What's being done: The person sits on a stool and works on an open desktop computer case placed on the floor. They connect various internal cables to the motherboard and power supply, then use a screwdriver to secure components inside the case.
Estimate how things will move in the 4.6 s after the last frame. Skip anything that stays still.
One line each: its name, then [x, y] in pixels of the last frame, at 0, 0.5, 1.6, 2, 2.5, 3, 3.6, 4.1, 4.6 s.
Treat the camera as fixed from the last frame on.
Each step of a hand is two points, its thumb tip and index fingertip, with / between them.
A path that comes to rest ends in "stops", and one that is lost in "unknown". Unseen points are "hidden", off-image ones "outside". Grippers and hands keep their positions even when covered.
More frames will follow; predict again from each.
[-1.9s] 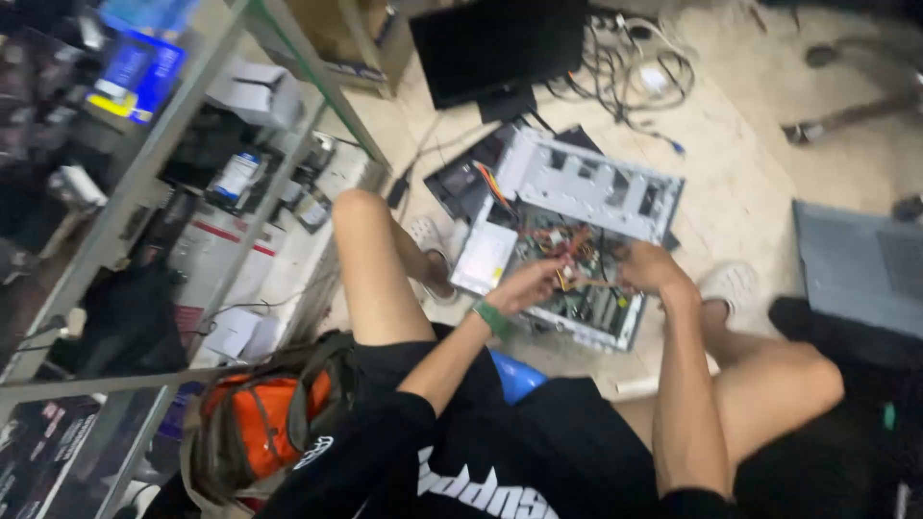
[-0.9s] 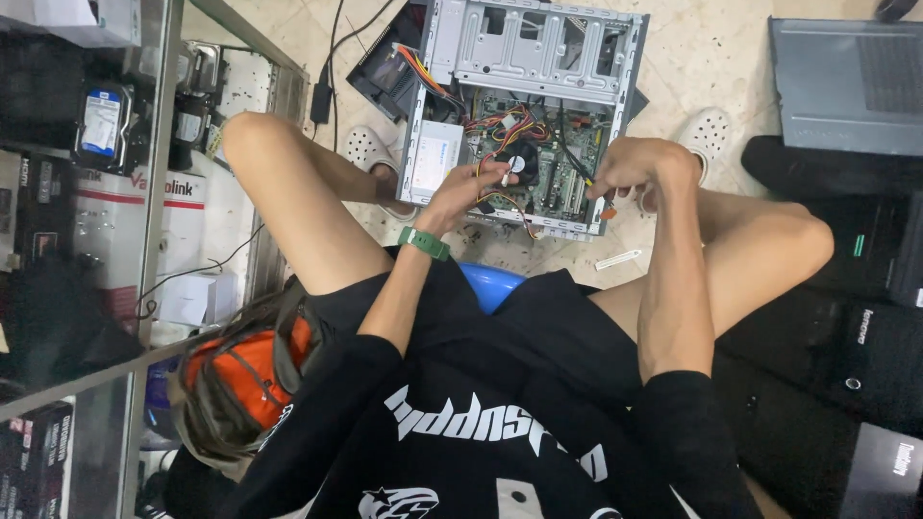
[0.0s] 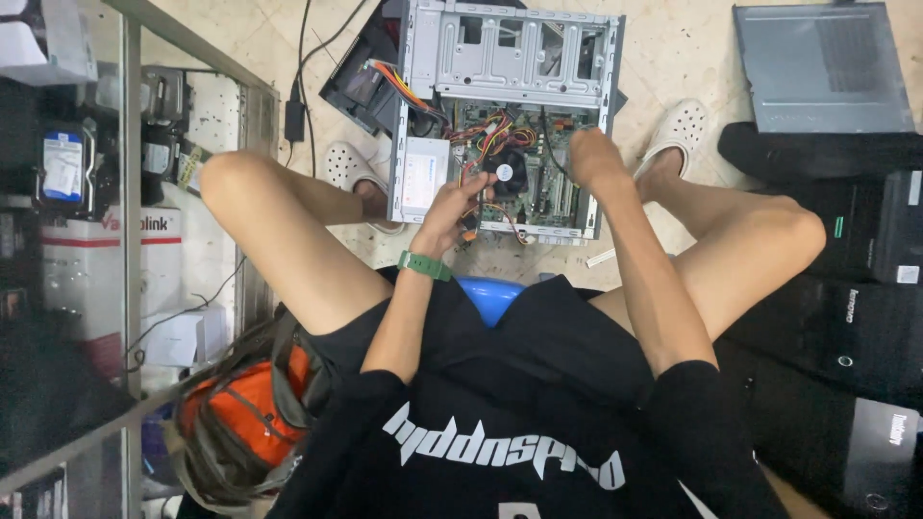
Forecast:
thin cable with yellow connector: hidden [558, 167] [531, 172] [534, 161] [585, 142] [574, 149] [590, 127] hidden hidden
left hand: [489, 170]/[495, 177] [485, 172]/[496, 179] [516, 184]/[522, 183] [514, 182]/[523, 179] [515, 184]/[525, 180] [514, 182]/[526, 179] [506, 175]/[527, 176] [517, 181]/[529, 181] [521, 183]/[524, 188]
right hand: [580, 166]/[577, 166] [557, 175]/[554, 183] [528, 169]/[530, 158] [531, 154]/[540, 142] [584, 140]/[583, 121] [570, 142]/[576, 125] [594, 140]/[586, 127] [568, 160]/[563, 138] [510, 208]/[520, 186]

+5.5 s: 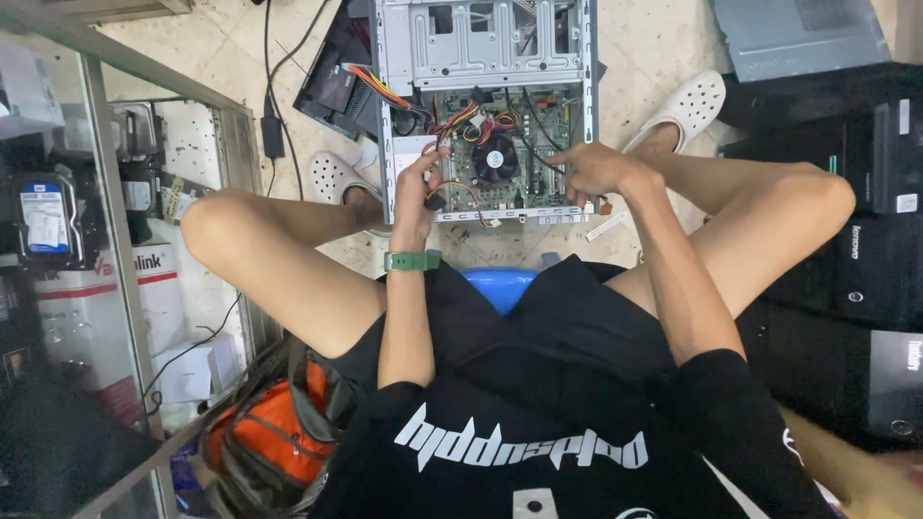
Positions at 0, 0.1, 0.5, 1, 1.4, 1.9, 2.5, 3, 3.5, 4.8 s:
multicolored power cable bundle: [438, 153] [435, 152] [443, 151] [469, 147] [469, 143] [467, 146] [472, 151] [498, 162] [500, 160] [444, 162]
black cable with green connector: hidden hidden hidden hidden hidden [529, 112] [521, 147] [543, 147] [533, 146] [551, 131]
black cable with white connector: [537, 147] [533, 150] [527, 140] [539, 128] stops
left hand: [433, 153]/[448, 151] [426, 152]/[442, 148] [441, 156]/[458, 154] [478, 154]/[461, 149] [475, 158]/[469, 141] [473, 157]/[468, 139] [477, 160]/[473, 147] [501, 177]/[508, 169] [494, 170]/[509, 167] [425, 178]/[434, 174]
right hand: [565, 181]/[552, 165] [558, 187]/[543, 170] [530, 176]/[520, 151] [492, 197]/[482, 165] [518, 103]/[514, 92] [544, 90]/[538, 88] [526, 113]/[515, 117] [540, 129]/[553, 109] [533, 161]/[537, 145] [562, 151]/[550, 126]

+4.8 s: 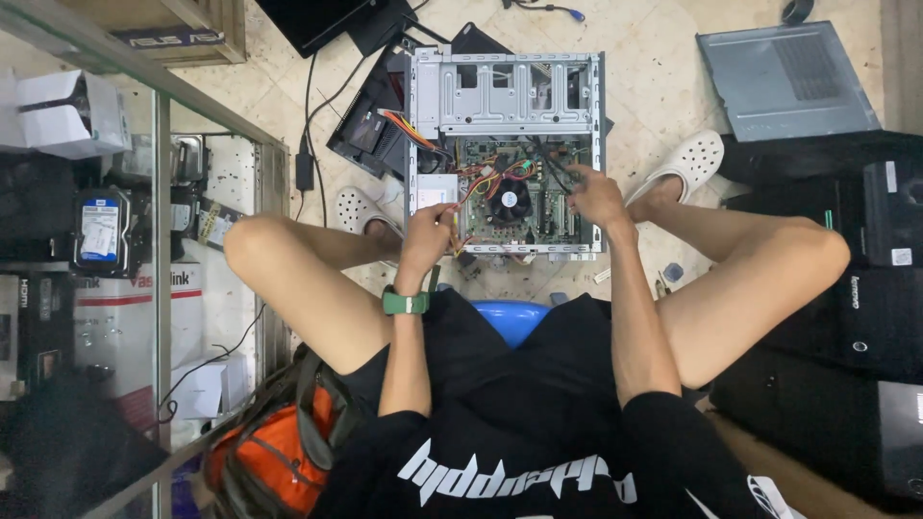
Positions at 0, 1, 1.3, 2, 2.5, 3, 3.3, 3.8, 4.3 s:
multicolored power cable bundle: [467, 199] [466, 239] [464, 237] [465, 241] [470, 237] [485, 211] stops
black cable with green connector: [565, 176] [541, 163] [536, 161] [547, 162] [477, 171] [527, 152] [524, 148] [516, 153] [511, 151]
left hand: [449, 211]/[457, 208] [451, 271]/[447, 277] [454, 268]/[448, 277] [447, 272]/[449, 280] [456, 272]/[456, 277] [482, 231]/[476, 236] [512, 159]/[513, 150] [509, 163]/[507, 170] [502, 148]/[502, 162]
right hand: [575, 194]/[565, 172] [548, 166]/[545, 155] [547, 164]/[541, 152] [560, 162]/[555, 165] [480, 167]/[481, 161] [534, 145]/[530, 145] [539, 141]/[556, 134] [525, 135]/[537, 131] [518, 139]/[528, 138]

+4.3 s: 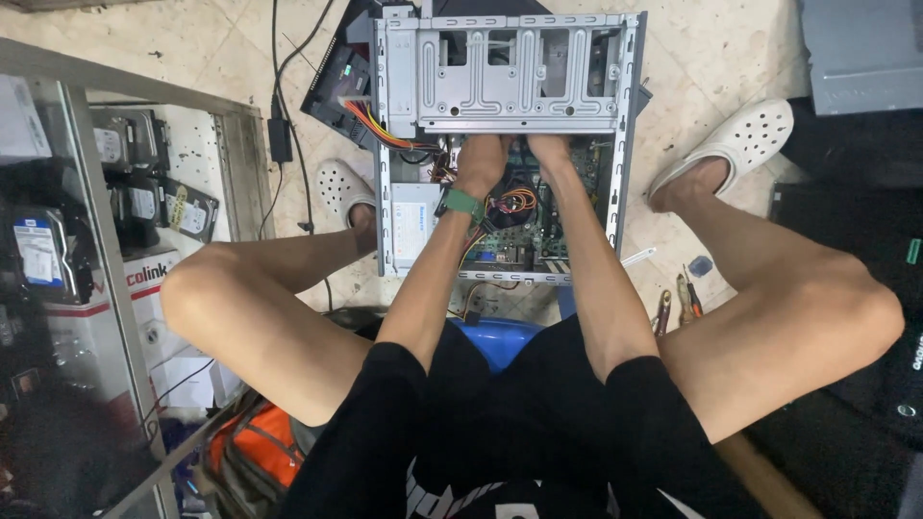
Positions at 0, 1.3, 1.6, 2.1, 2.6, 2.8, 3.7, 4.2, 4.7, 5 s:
black cable with green connector: [516, 144] [498, 161] [482, 163] [481, 146] [496, 151] [475, 150] [481, 145] [470, 145] hidden hidden
left hand: [505, 142]/[504, 157] [479, 170]/[484, 174] [476, 174]/[482, 173] [360, 172]/[357, 167] [383, 158]/[372, 164] stops
right hand: [525, 133]/[539, 125] [516, 167]/[531, 150] [489, 151]/[496, 153] [476, 149]/[501, 143] [474, 144]/[475, 143] [475, 138]/[470, 135] [479, 139]/[485, 122] [467, 141]/[477, 141] [466, 138]/[497, 119] [461, 142]/[495, 121]

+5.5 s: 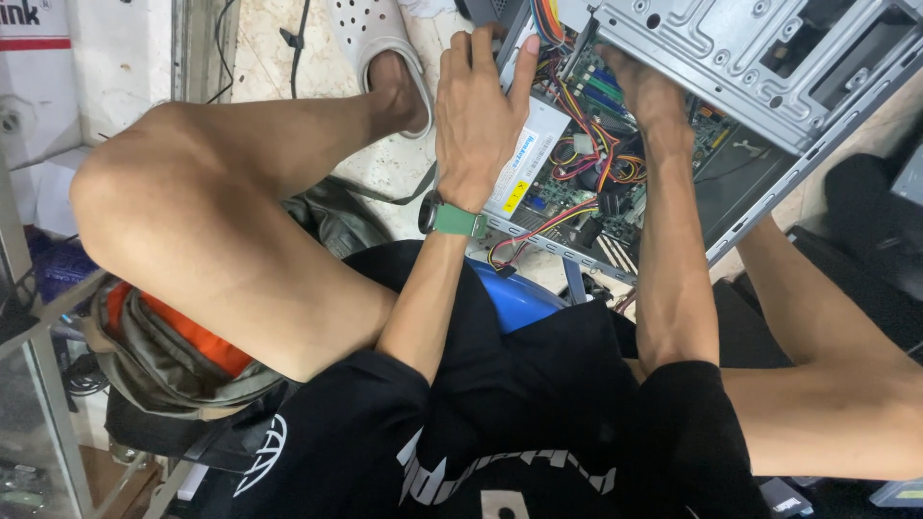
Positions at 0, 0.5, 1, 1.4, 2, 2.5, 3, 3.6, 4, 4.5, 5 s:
open desktop computer case: [689, 95] [697, 94] [671, 125] [660, 119] [656, 107] [660, 97] [645, 101] stops
multicolored power cable bundle: [568, 213] [568, 213] [568, 213] [568, 213] [568, 213] [568, 213] [568, 213] [620, 196] [621, 188] [621, 194] [627, 204]
black cable with white connector: hidden hidden [658, 199] [673, 196] [670, 198] [677, 208] [715, 255] [704, 274] [707, 267] [697, 261] [708, 292]
left hand: [533, 48]/[498, 35] [535, 48]/[503, 38] [536, 56]/[502, 42] [538, 55]/[499, 46] [539, 54]/[499, 41] [541, 54]/[500, 42] [578, 93]/[554, 68] [681, 243]/[678, 233] [681, 243]/[674, 206] [679, 237]/[683, 228] [694, 263]/[687, 238]
right hand: [623, 66]/[629, 49] [599, 48]/[626, 35] [668, 128]/[673, 125] [645, 203]/[683, 163] [643, 196]/[649, 203] [650, 221]/[664, 192] [695, 280]/[710, 230] [700, 297]/[694, 247] [697, 288]/[692, 244] [671, 258]/[660, 243] [659, 293]/[673, 249]

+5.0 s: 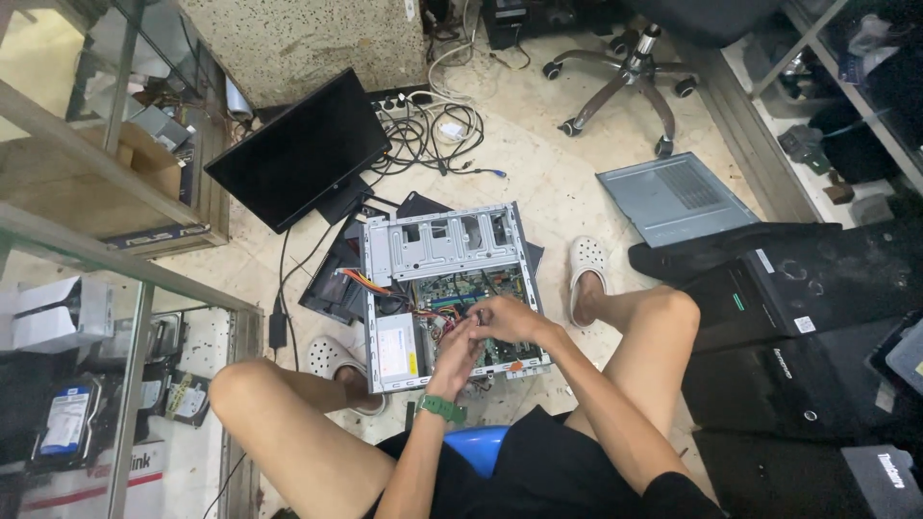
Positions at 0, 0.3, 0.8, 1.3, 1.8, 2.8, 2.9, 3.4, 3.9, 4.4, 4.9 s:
black cable with white connector: [473, 313] [474, 310] [483, 326] [483, 324] [475, 322] [491, 321] [493, 324] [494, 313] [491, 317] stops
right hand: [469, 334]/[469, 319] [479, 325]/[471, 306] [494, 365]/[480, 355] [486, 345]/[486, 339] [481, 351]/[476, 336] [495, 342]/[501, 332] [498, 351]/[507, 344] [505, 324]/[508, 333] [503, 326]/[505, 330] [491, 337]/[498, 339] [492, 341]/[502, 348]

